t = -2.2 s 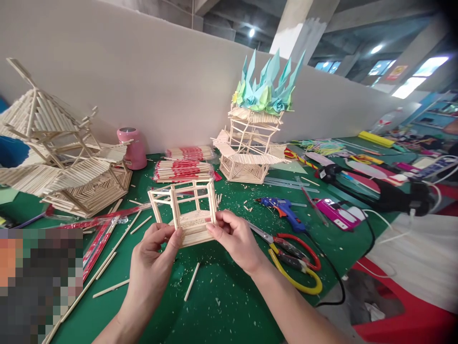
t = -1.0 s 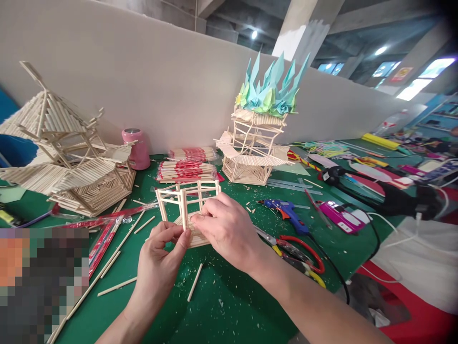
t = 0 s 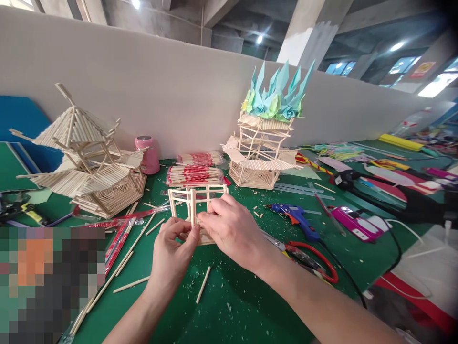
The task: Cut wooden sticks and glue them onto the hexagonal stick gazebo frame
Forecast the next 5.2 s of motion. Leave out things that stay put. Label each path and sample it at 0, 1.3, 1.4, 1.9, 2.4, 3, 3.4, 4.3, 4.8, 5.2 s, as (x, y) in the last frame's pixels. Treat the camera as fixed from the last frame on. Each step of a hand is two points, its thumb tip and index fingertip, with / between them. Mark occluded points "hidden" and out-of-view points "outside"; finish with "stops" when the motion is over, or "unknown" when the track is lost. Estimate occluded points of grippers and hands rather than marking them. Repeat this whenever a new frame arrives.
right hand: (203, 220)/(209, 229) (204, 221)/(207, 229) (204, 221)/(206, 228) (205, 221)/(207, 229) (204, 222)/(209, 231) (205, 223)/(210, 232) (230, 223)/(232, 204) (219, 227)/(219, 230) stops

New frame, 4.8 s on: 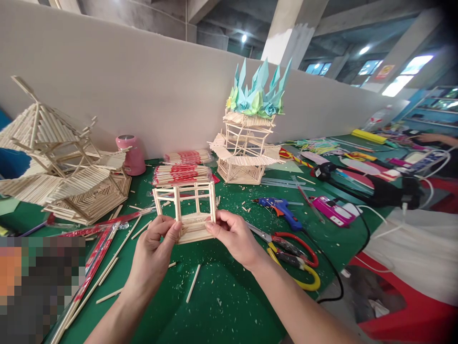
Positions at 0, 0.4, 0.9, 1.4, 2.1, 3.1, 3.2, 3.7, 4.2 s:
hexagonal stick gazebo frame: (188, 210) (187, 211) (188, 211) (187, 213) (186, 214) (184, 226) stops
left hand: (183, 223)/(183, 240) (184, 222)/(184, 232) (182, 223)/(184, 231) (185, 223)/(185, 233) (184, 225)/(184, 238) (184, 256)/(184, 261) (185, 257)/(184, 259) (194, 285)/(188, 295) (193, 283)/(189, 298)
right hand: (206, 225)/(207, 228) (206, 225)/(206, 228) (206, 224)/(206, 227) (204, 225)/(203, 228) (203, 222)/(205, 230) (209, 252)/(203, 242) (216, 250)/(208, 237) (278, 252)/(272, 251) (264, 255)/(258, 250)

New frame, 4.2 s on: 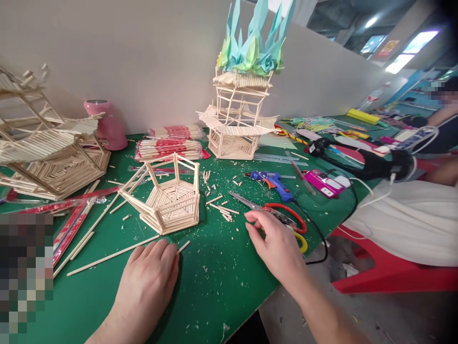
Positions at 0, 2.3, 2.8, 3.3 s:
right hand: (253, 222)/(247, 218) (180, 258)/(177, 264) (238, 151)/(236, 143) (191, 175)/(191, 171)

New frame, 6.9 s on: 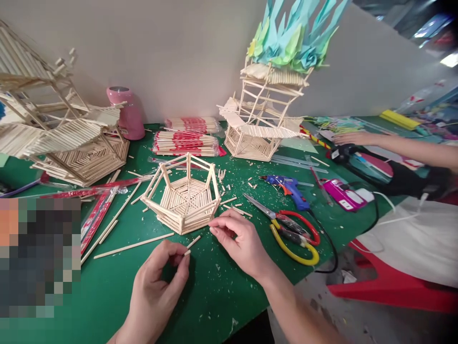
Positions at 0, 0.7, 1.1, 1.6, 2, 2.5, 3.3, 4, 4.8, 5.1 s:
tiny wooden stick piece: (187, 252) (196, 254) (201, 260) (202, 261) (201, 260) (194, 252) stops
tiny wooden stick piece: (210, 226) (227, 221) (233, 223) (220, 226) (216, 231) (212, 233) (203, 255) (204, 260) (203, 262) (199, 257)
left hand: (186, 256)/(187, 258) (191, 261)/(194, 262) (196, 263)/(200, 265) (198, 262)/(198, 268) (196, 260)/(198, 270) (196, 261)/(198, 256) (205, 257)/(207, 265) (205, 259)/(203, 274) unknown
right hand: (214, 228)/(208, 230) (229, 217)/(223, 226) (235, 213)/(231, 230) (226, 226)/(220, 235) (219, 231)/(218, 242) (217, 235)/(211, 241) (210, 260)/(199, 251) (211, 264)/(204, 264) (211, 261)/(203, 260) (265, 228)/(260, 211)

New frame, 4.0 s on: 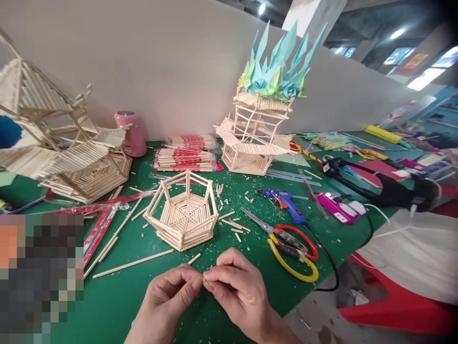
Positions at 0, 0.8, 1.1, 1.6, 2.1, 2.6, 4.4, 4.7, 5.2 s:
tiny wooden stick piece: (203, 277) (202, 278) (198, 274) (202, 281) (216, 240) (210, 236) hidden hidden hidden
right hand: (210, 280)/(203, 281) (210, 278)/(203, 277) (261, 243)/(255, 227) (209, 284)/(201, 284) (221, 241)/(217, 243) (214, 234)/(211, 236) (216, 235)/(213, 238) (215, 233)/(210, 234) (215, 230)/(211, 234)

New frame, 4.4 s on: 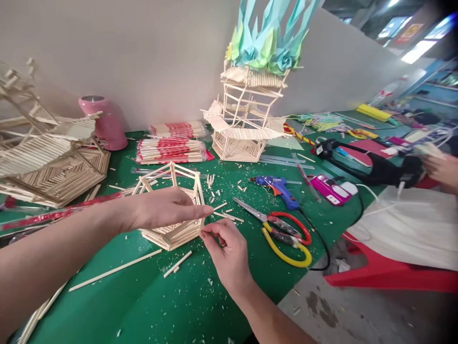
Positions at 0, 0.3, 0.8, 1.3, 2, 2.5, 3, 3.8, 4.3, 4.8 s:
right hand: (205, 231)/(202, 234) (204, 228)/(199, 230) (204, 226)/(200, 231) (203, 226)/(203, 234) (205, 226)/(202, 233) (205, 228)/(203, 233) (226, 236)/(225, 242) (203, 274)/(197, 274) (188, 272)/(176, 262) (202, 281)/(188, 279)

